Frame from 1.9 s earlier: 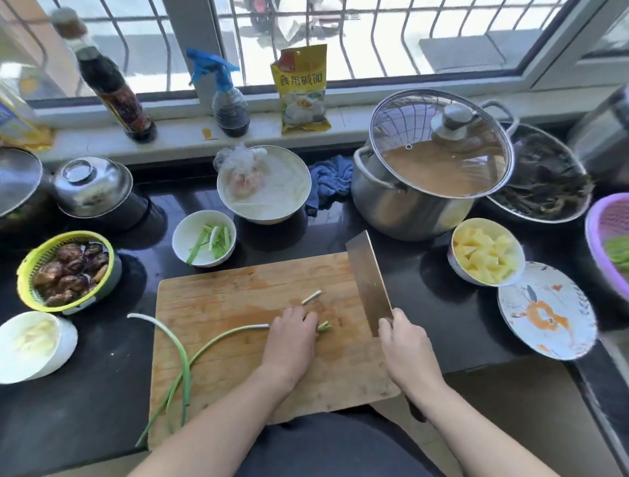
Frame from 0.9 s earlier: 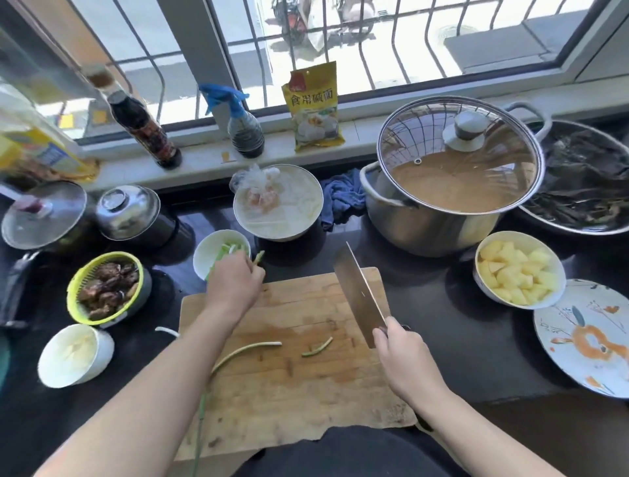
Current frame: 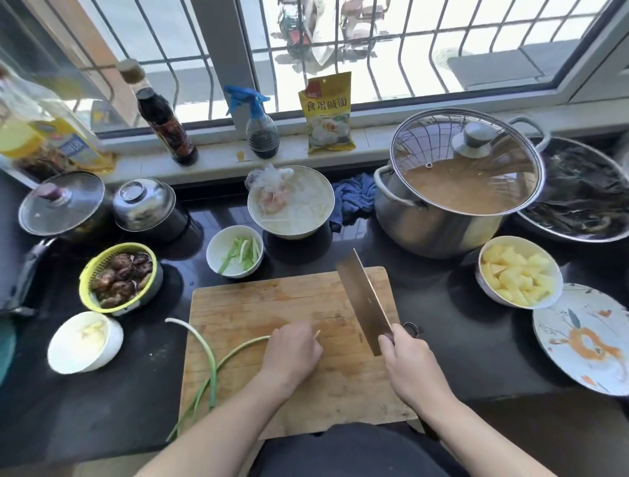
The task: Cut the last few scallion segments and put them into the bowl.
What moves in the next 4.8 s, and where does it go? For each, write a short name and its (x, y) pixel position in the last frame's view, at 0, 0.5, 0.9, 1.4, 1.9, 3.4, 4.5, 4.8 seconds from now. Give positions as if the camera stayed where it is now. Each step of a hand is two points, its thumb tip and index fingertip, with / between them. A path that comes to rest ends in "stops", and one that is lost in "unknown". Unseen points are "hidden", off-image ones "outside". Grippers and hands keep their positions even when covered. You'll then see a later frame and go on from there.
steel cleaver: (366, 302) (354, 311) (358, 323) (343, 325) (357, 323) (311, 313) (283, 332) (365, 317)
thin trimmed scallion: (222, 361) (222, 361) (284, 340) (282, 347) (328, 339) (316, 353) (316, 348) (323, 343)
left hand: (310, 339)/(306, 340) (251, 316)/(249, 311) (312, 327)/(307, 323) (264, 368)/(257, 359) (298, 360)/(296, 367) (301, 358)/(297, 361) (270, 377)/(268, 380) (308, 352)/(307, 352)
right hand: (386, 335)/(389, 352) (376, 344)/(385, 362) (378, 358)/(387, 373) (363, 358)/(370, 374) (379, 364)/(387, 376) (336, 346)/(340, 355) (302, 369)/(307, 378) (377, 352)/(378, 365)

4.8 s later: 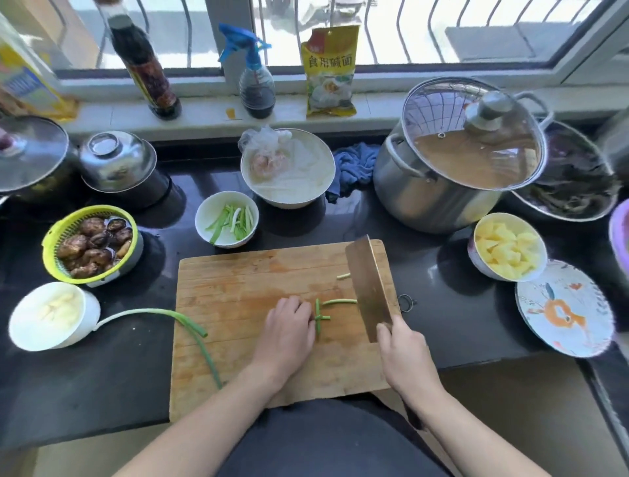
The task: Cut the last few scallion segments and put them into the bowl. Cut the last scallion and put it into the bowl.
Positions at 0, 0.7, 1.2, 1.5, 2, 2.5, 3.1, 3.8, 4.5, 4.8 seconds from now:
steel cleaver: (371, 288) (418, 279) (424, 277) (427, 271) (429, 272) (425, 278) (439, 277) (386, 262) (337, 288) (367, 286)
thin trimmed scallion: (319, 315) (366, 302) (360, 313) (366, 308) (363, 267) (368, 290) (360, 265) (233, 213) hidden hidden
curved scallion with thick white end: (177, 316) (177, 316) (177, 316) (177, 316) (177, 316) (177, 316) (177, 316) (177, 316) (181, 317) (223, 305)
left hand: (310, 323)/(309, 323) (355, 305)/(362, 302) (356, 323)/(349, 300) (354, 304)/(357, 304) (355, 268)/(351, 265) (364, 298)/(365, 294) (362, 265)/(357, 263) (227, 205)/(214, 206) (200, 318)/(184, 334) (234, 334)/(238, 347)
right hand: (383, 323)/(383, 334) (439, 310)/(447, 327) (446, 307)/(452, 321) (448, 302)/(456, 317) (451, 302)/(457, 317) (448, 311)/(460, 327) (459, 312)/(464, 328) (405, 294)/(410, 310) (359, 318)/(365, 335) (387, 320)/(389, 334)

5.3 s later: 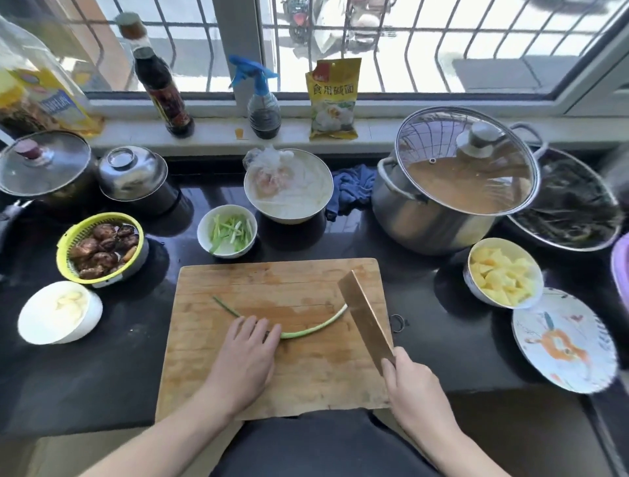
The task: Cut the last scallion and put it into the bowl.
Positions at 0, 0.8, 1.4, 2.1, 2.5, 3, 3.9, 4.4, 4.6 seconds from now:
steel cleaver: (367, 321) (342, 315) (332, 310) (301, 300) (285, 342) (258, 323) (221, 347) (247, 316) (298, 306)
curved scallion with thick white end: (283, 335) (291, 331) (276, 335) (270, 343) (259, 344) (249, 347) (236, 354) (226, 358) (243, 349)
left hand: (263, 356)/(272, 328) (286, 362)/(295, 332) (260, 345)/(269, 328) (261, 355)/(262, 352) (213, 369)/(212, 346) (209, 369)/(217, 348) (192, 368)/(194, 364) (192, 363)/(193, 365) (241, 347)/(238, 336)
right hand: (384, 359)/(393, 375) (361, 353)/(371, 365) (348, 350)/(360, 365) (315, 334)/(319, 347) (298, 383)/(307, 400) (275, 362)/(276, 374) (240, 396)/(238, 403) (259, 355)/(254, 368) (308, 343)/(300, 357)

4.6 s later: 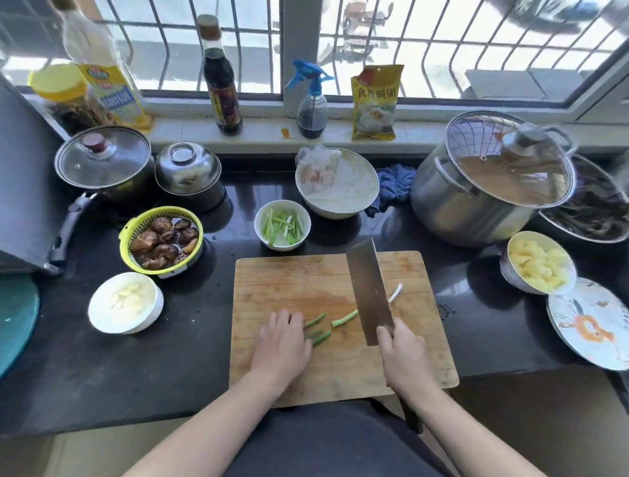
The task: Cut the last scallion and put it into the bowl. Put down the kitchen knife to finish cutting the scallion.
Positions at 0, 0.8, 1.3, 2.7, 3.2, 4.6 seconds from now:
steel cleaver: (370, 291) (421, 283) (456, 283) (418, 263) (392, 282) (351, 302)
curved scallion with thick white end: (320, 332) (340, 326) (360, 305) (298, 207) hidden hidden
left hand: (310, 333)/(304, 323) (333, 348)/(334, 347) (357, 309)/(356, 310) (292, 213)/(288, 203) (270, 236)/(264, 231) (270, 260)/(269, 263)
right hand: (382, 326)/(376, 338) (445, 311)/(452, 327) (480, 313)/(489, 329) (439, 291)/(447, 306) (413, 312)/(415, 328) (402, 325)/(381, 299)

